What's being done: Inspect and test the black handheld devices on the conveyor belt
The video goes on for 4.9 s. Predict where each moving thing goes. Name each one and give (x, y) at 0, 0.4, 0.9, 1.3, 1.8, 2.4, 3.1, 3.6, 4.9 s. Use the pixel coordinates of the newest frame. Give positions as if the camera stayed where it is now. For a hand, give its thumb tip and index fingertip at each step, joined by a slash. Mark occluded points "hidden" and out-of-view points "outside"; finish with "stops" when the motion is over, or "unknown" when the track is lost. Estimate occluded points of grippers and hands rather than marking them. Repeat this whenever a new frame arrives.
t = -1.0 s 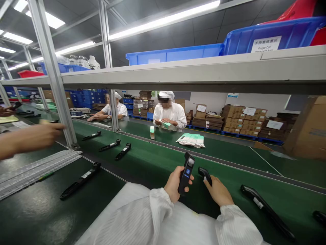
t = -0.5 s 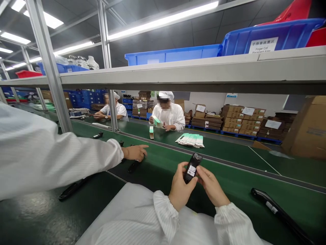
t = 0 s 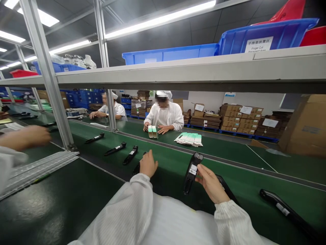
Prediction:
black handheld device: (193, 173) (198, 180) (203, 176) (212, 181) (233, 193) stops
black handheld device: (140, 165) (157, 163) (185, 167) (190, 169) (191, 174) (201, 182) (220, 189) stops
black handheld device: (130, 155) (130, 155) (130, 155) (130, 155) (153, 159) (171, 168) (188, 168) (188, 174) hidden
black handheld device: (115, 149) (115, 149) (115, 149) (115, 149) (115, 149) (115, 149) (115, 149) (155, 160) (187, 168)
left hand: (156, 161)/(153, 151) (156, 170)/(154, 160) (187, 176)/(182, 158) (193, 177)/(190, 160) (152, 167)/(153, 160) (169, 162)/(175, 164) (192, 177)/(187, 164) (153, 166)/(154, 159) (192, 175)/(187, 163)
right hand: (199, 165)/(192, 168) (199, 167)/(195, 173) (200, 172)/(200, 167) (196, 166)/(189, 164) (197, 165)/(190, 168) (200, 167)/(196, 173) (194, 165)/(186, 163) stops

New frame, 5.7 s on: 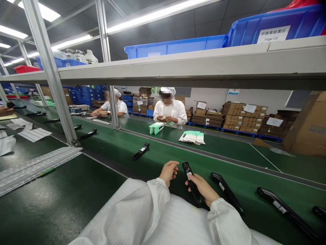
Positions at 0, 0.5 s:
black handheld device: (192, 182) (193, 174)
right hand: (188, 173)/(188, 178) (193, 176)/(192, 167)

